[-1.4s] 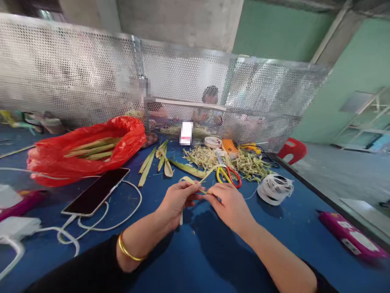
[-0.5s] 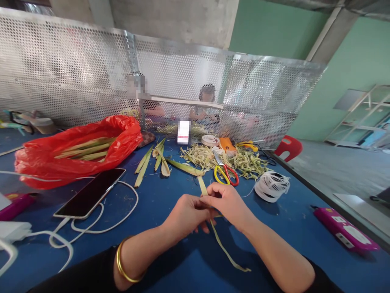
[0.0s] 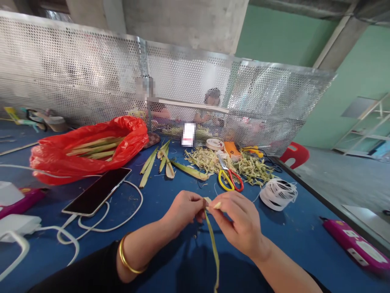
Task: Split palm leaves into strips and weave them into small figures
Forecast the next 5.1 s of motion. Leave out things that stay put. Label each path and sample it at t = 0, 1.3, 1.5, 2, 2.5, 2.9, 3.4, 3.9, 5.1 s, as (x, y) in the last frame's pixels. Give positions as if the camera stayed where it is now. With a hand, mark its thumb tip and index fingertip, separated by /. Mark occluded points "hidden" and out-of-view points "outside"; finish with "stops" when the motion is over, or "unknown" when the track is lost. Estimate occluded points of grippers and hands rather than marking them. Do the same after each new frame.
pale green woven palm leaf strips: (207, 205) (201, 195) (201, 196) (205, 193) (208, 194) (205, 189) (199, 186) (207, 192) (201, 187)
left hand: (210, 203)/(205, 214) (210, 192)/(208, 200) (212, 193)/(210, 199) (209, 189)/(207, 198) (210, 199)/(213, 198) (210, 192)/(207, 194) (202, 186)/(200, 189) (211, 197)/(212, 197) (209, 189)/(207, 193)
right hand: (213, 209)/(213, 213) (196, 215)/(190, 212) (202, 212)/(195, 212) (212, 192)/(212, 197) (215, 191)/(215, 195) (211, 193)/(213, 199) (217, 192)/(208, 188) (214, 191)/(213, 196) (210, 195)/(211, 202)

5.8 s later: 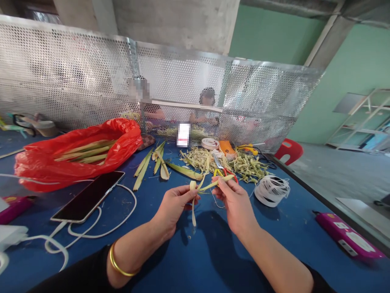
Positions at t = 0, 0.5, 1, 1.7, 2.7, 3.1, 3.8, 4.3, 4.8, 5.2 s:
pale green woven palm leaf strips: (196, 189) (196, 189) (202, 199) (208, 213) (203, 199) (192, 185) (192, 187) (194, 189) (198, 189) (195, 188)
right hand: (218, 179)/(214, 180) (206, 191)/(208, 201) (204, 193)/(203, 190) (215, 183)/(214, 190) (209, 185)/(211, 196) (212, 183)/(211, 189) (189, 208)/(199, 220) (191, 210)/(195, 223) (194, 202)/(193, 214) (199, 196)/(201, 207)

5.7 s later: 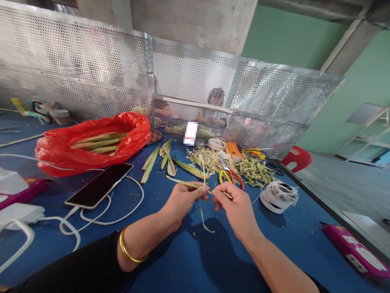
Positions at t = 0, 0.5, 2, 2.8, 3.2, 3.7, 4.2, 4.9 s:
pale green woven palm leaf strips: (204, 188) (211, 202) (220, 221) (211, 198) (214, 205) (218, 213) (212, 199) (205, 187)
left hand: (211, 188)/(210, 191) (219, 200)/(218, 207) (226, 210)/(224, 224) (212, 191)/(215, 201) (217, 198)/(218, 208) (223, 209)/(220, 220) (214, 196)/(218, 202) (209, 190)/(205, 185)
right hand: (213, 190)/(214, 197) (215, 186)/(213, 194) (216, 187)/(219, 197) (223, 178)/(221, 184) (217, 188)/(215, 186) (217, 187)/(217, 187) (223, 180)/(218, 179) (205, 199)/(212, 210)

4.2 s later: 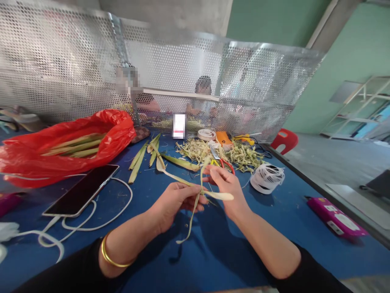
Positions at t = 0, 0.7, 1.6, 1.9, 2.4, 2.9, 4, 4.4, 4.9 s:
pale green woven palm leaf strips: (200, 190) (192, 179) (189, 182) (192, 179) (197, 189) (202, 201) (190, 179) (188, 173) (190, 177)
left hand: (202, 187)/(207, 193) (196, 182)/(193, 178) (197, 178)/(191, 188) (192, 176)/(193, 178) (203, 185)/(203, 194) (208, 197)/(208, 208) (193, 174)/(198, 180) (191, 174)/(194, 171) (194, 177)/(194, 175)
right hand: (210, 171)/(206, 170) (193, 192)/(201, 202) (204, 182)/(207, 191) (205, 181)/(209, 190) (203, 178)/(203, 184) (205, 175)/(207, 176) (200, 182)/(202, 191) (207, 181)/(204, 181) (190, 198)/(197, 211)

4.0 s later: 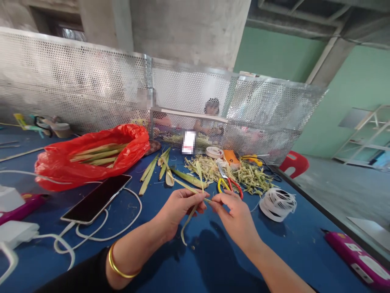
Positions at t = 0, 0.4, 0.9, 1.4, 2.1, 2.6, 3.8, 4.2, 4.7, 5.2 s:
pale green woven palm leaf strips: (202, 196) (200, 190) (202, 194) (208, 206) (210, 216) (206, 201) (209, 203) (208, 208) (209, 216) (206, 202)
left hand: (206, 192)/(210, 198) (204, 191)/(206, 189) (206, 195)/(206, 193) (212, 199)/(215, 207) (216, 220)/(209, 235) (208, 195)/(212, 203) (208, 194)/(210, 200) (212, 204)/(209, 211) (215, 213)/(208, 226) (208, 206)/(209, 204)
right hand: (212, 201)/(213, 210) (219, 200)/(216, 199) (201, 216)/(208, 231) (218, 194)/(214, 199) (207, 207)/(208, 206) (223, 193)/(220, 196) (215, 195)/(212, 202) (218, 197)/(217, 196) (219, 206)/(217, 210) (216, 208)/(212, 212)

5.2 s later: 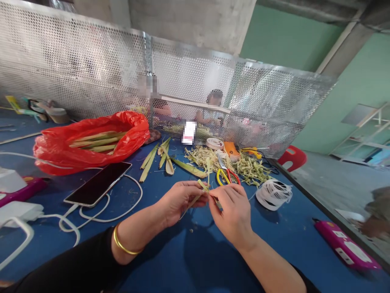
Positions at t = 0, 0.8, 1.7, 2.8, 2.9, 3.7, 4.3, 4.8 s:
left hand: (207, 193)/(208, 191) (210, 192)/(209, 190) (202, 183)/(200, 183) (215, 201)/(214, 201) (214, 201)/(212, 201) (205, 186)/(202, 187) (207, 190)/(204, 189) (205, 195)/(206, 194)
right hand: (214, 195)/(210, 199) (205, 198)/(201, 201) (211, 192)/(207, 192) (212, 190)/(214, 198) (211, 189)/(214, 197) (215, 194)/(207, 195) (214, 189)/(216, 207) (210, 193)/(211, 211)

